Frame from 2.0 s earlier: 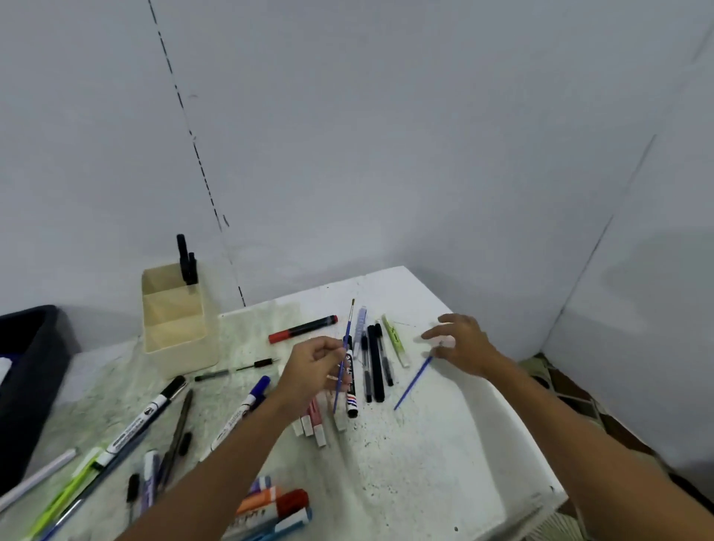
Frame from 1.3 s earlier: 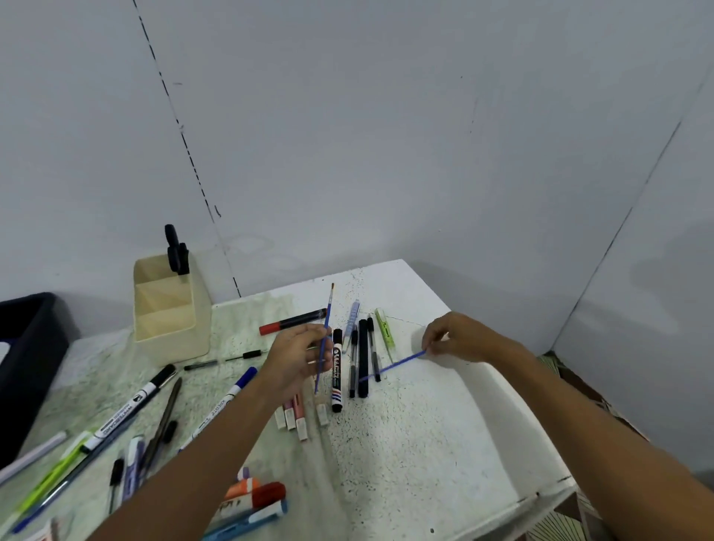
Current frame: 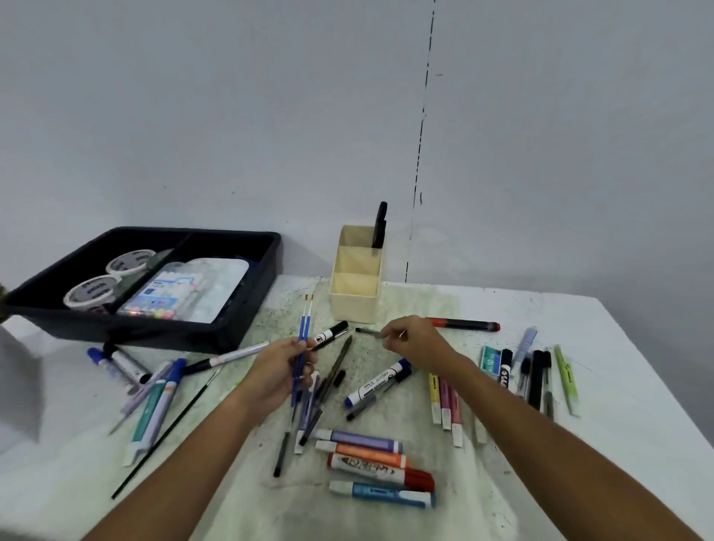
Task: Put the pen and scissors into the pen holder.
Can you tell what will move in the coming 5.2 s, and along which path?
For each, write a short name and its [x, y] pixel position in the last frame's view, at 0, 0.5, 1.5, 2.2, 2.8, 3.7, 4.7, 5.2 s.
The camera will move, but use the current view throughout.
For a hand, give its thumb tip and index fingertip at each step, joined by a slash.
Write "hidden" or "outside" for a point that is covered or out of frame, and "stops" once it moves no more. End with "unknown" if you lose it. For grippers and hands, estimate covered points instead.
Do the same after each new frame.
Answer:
blue paintbrush: [300, 344] [256, 359] [119, 434] [105, 424] [170, 372] [307, 395] [264, 364] [259, 358]
blue paintbrush: [305, 339] [263, 353] [133, 426] [122, 416] [188, 368] hidden hidden hidden
long black paintbrush: [167, 433] [167, 433] [167, 433] [167, 433] [191, 393] [299, 416] [264, 377] [258, 366]
left hand: [305, 345]/[316, 345] [261, 357]/[273, 357] [130, 427]/[144, 422] [113, 421]/[128, 418] [163, 388]/[178, 394] [314, 385]/[324, 392] [270, 362]/[281, 363] [265, 355]/[273, 355]
right hand: [384, 343]/[379, 339] [326, 368]/[326, 362] [235, 384]/[227, 381] [223, 383]/[223, 384] [252, 330]/[249, 325] [378, 386]/[371, 365] [339, 336]/[333, 331] [334, 339]/[332, 335]

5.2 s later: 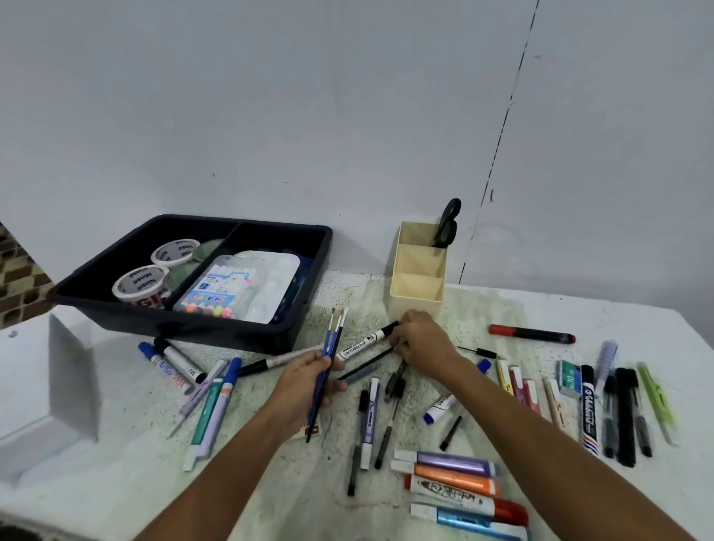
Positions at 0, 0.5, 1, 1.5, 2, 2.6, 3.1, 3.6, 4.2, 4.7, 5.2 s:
blue paintbrush: [322, 363] [323, 335] [380, 327] [443, 315] [469, 327] [422, 291] [412, 203] [407, 217] [407, 224] [401, 232] [401, 232]
long black paintbrush: [327, 374] [328, 350] [386, 349] [457, 332] [507, 326] [445, 267] [420, 177] [409, 205] [408, 218] [406, 228] [406, 228]
black paintbrush: [370, 361] [389, 319] [393, 335] [459, 330] [507, 309] [448, 256] hidden hidden hidden hidden hidden
left hand: [328, 359]/[338, 361] [330, 341]/[339, 344] [390, 336]/[399, 338] [393, 326]/[423, 347] [481, 374]/[475, 365] [428, 327]/[417, 343] [398, 305]/[396, 280] [398, 314]/[396, 289] [397, 315]/[397, 291] [384, 339]/[385, 316] [370, 350]/[372, 343]
right hand: [393, 343]/[389, 339] [410, 284]/[413, 276] [394, 300]/[395, 298] [455, 276]/[436, 278] [483, 293]/[467, 294] [419, 286]/[426, 288] [409, 181]/[419, 196] [395, 225]/[403, 235] [394, 233]/[407, 238] [429, 261]/[430, 250] [453, 366]/[493, 365]

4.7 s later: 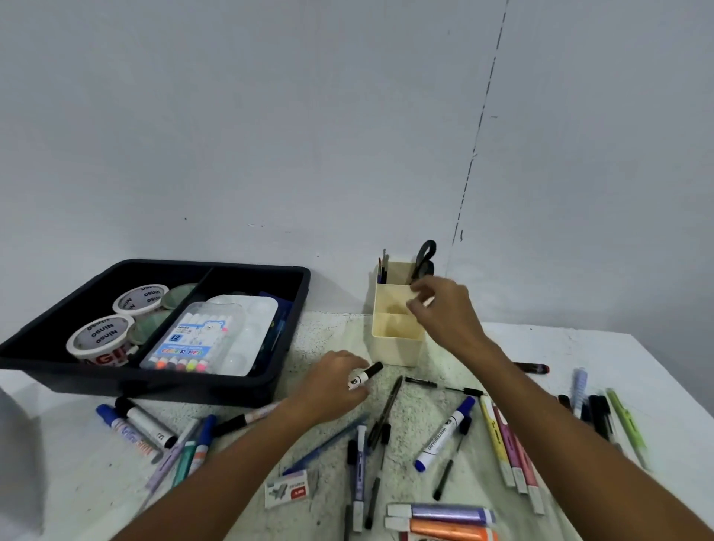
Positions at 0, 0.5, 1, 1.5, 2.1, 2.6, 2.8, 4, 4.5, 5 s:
white marker with black cap: [359, 378] [363, 386] [357, 371] [367, 325] [380, 288] [377, 299] stops
white marker with blue cap: [444, 434] [444, 434] [444, 432] [405, 346] [394, 291] [388, 300] stops
black marker with red cap: [529, 367] [529, 367] [529, 367] [529, 367] [529, 367] [529, 367] [529, 367] [516, 357] [513, 338] [434, 271]
black marker with striped white label: [564, 403] [564, 403] [564, 403] [564, 403] [564, 403] [564, 403] [564, 403] [564, 403] [569, 429] [466, 286]
clear ballpoint pen with black cap: [452, 457] [452, 457] [486, 469] [467, 452] stops
left hand: [369, 382]/[368, 358] [355, 394]/[357, 386] [359, 384]/[353, 328] [368, 327]/[371, 281] [378, 285]/[385, 262] [370, 300]/[378, 290] [371, 303]/[378, 285] [495, 357]/[492, 345] [503, 323]/[498, 301] [426, 264]/[427, 241]
right hand: [410, 302]/[410, 290] [440, 405]/[478, 402] [437, 397]/[444, 392] [412, 332]/[407, 318] [392, 288]/[393, 288] [384, 303]/[379, 303] [383, 302]/[385, 294] [566, 431]/[560, 383] [555, 406]/[557, 380] [464, 279]/[464, 267]

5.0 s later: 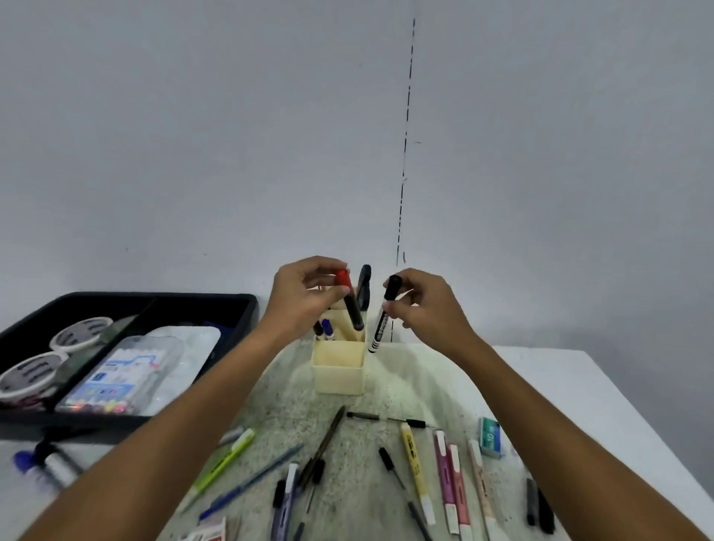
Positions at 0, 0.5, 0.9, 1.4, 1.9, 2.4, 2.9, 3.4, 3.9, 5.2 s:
black marker with red cap: [350, 300] [332, 314] [332, 320] [334, 325] stops
black marker with striped white label: [384, 315] [347, 317] [347, 322] [343, 325] [346, 326] [352, 322] [346, 326] stops
left hand: [347, 292]/[346, 269] [333, 312]/[337, 293] [332, 320]/[336, 305] [335, 330]/[339, 315] [335, 329]/[341, 315] [338, 325]/[341, 311] [337, 328]/[343, 313] [324, 333]/[327, 314] [239, 500]/[234, 477] outside
right hand: [387, 306]/[386, 294] [349, 320]/[343, 307] [349, 327]/[343, 318] [342, 332]/[338, 323] [347, 331]/[340, 322] [354, 323]/[347, 313] [347, 332]/[337, 325] [353, 337]/[351, 326] [269, 489]/[276, 438] [416, 471]/[405, 457]

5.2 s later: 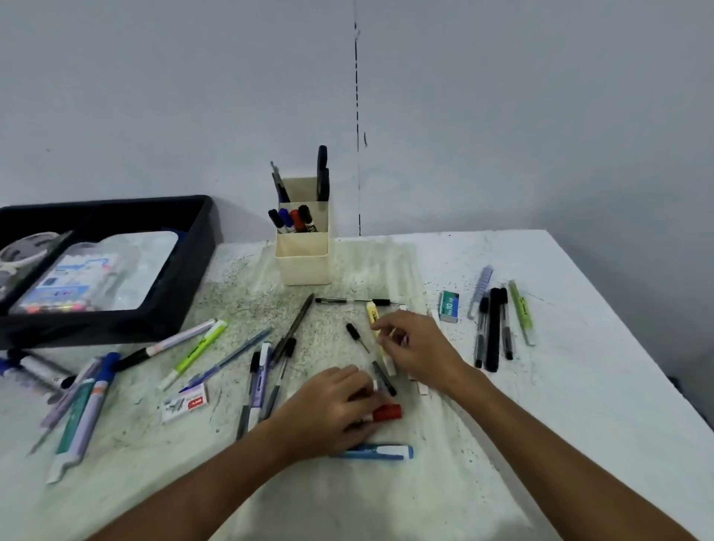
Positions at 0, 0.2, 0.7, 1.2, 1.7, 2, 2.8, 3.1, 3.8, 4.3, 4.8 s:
thick white marker with red cap: [375, 414] [375, 396] [368, 316] [390, 302] [380, 290] [336, 207] [260, 182] [271, 196] [279, 204] stops
all-black marker: [493, 329] [493, 329] [493, 329] [492, 343] [478, 324] [396, 235] [318, 204] [318, 211] [315, 217] stops
left hand: [381, 414]/[387, 397] [373, 399]/[376, 389] [383, 303]/[385, 271] [399, 283]/[405, 255] [388, 272]/[394, 246] [337, 195]/[337, 168] [259, 186]/[261, 167] [266, 201]/[269, 182] [254, 209]/[267, 192] [208, 317]/[212, 303] [52, 411]/[56, 394]
right hand: [379, 336]/[369, 327] [388, 322]/[377, 314] [490, 329]/[505, 282] [481, 321]/[489, 292] [474, 304]/[472, 277] [397, 220]/[392, 197] [317, 202]/[313, 190] [314, 210]/[313, 202] [320, 216]/[317, 200] [229, 289]/[223, 282] [94, 391]/[104, 356]

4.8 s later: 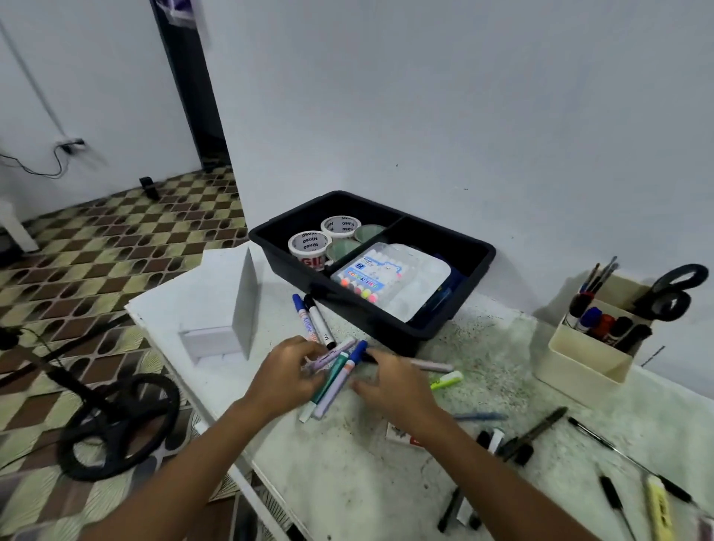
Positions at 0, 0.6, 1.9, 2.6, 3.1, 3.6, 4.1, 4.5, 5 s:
lilac marker with blue cap: [340, 379] [337, 378] [550, 294] [614, 291] [594, 308] stops
pale pink marker with black cap: [415, 364] [404, 362] [599, 301] [638, 295] [616, 305] stops
left hand: [325, 370]/[328, 355] [355, 362]/[362, 335] [541, 265]/[561, 246] [604, 285]/[628, 273] [594, 290]/[609, 284] [585, 304]/[599, 294] [581, 308]/[601, 289] [503, 347]/[502, 328] [314, 357]/[315, 339]
right hand: [353, 374]/[364, 346] [376, 361]/[377, 351] [608, 290]/[622, 279] [654, 289]/[646, 283] [630, 300]/[620, 281] [637, 315]/[605, 300] [668, 318]/[641, 281] [574, 349]/[551, 327] [364, 352]/[352, 342]

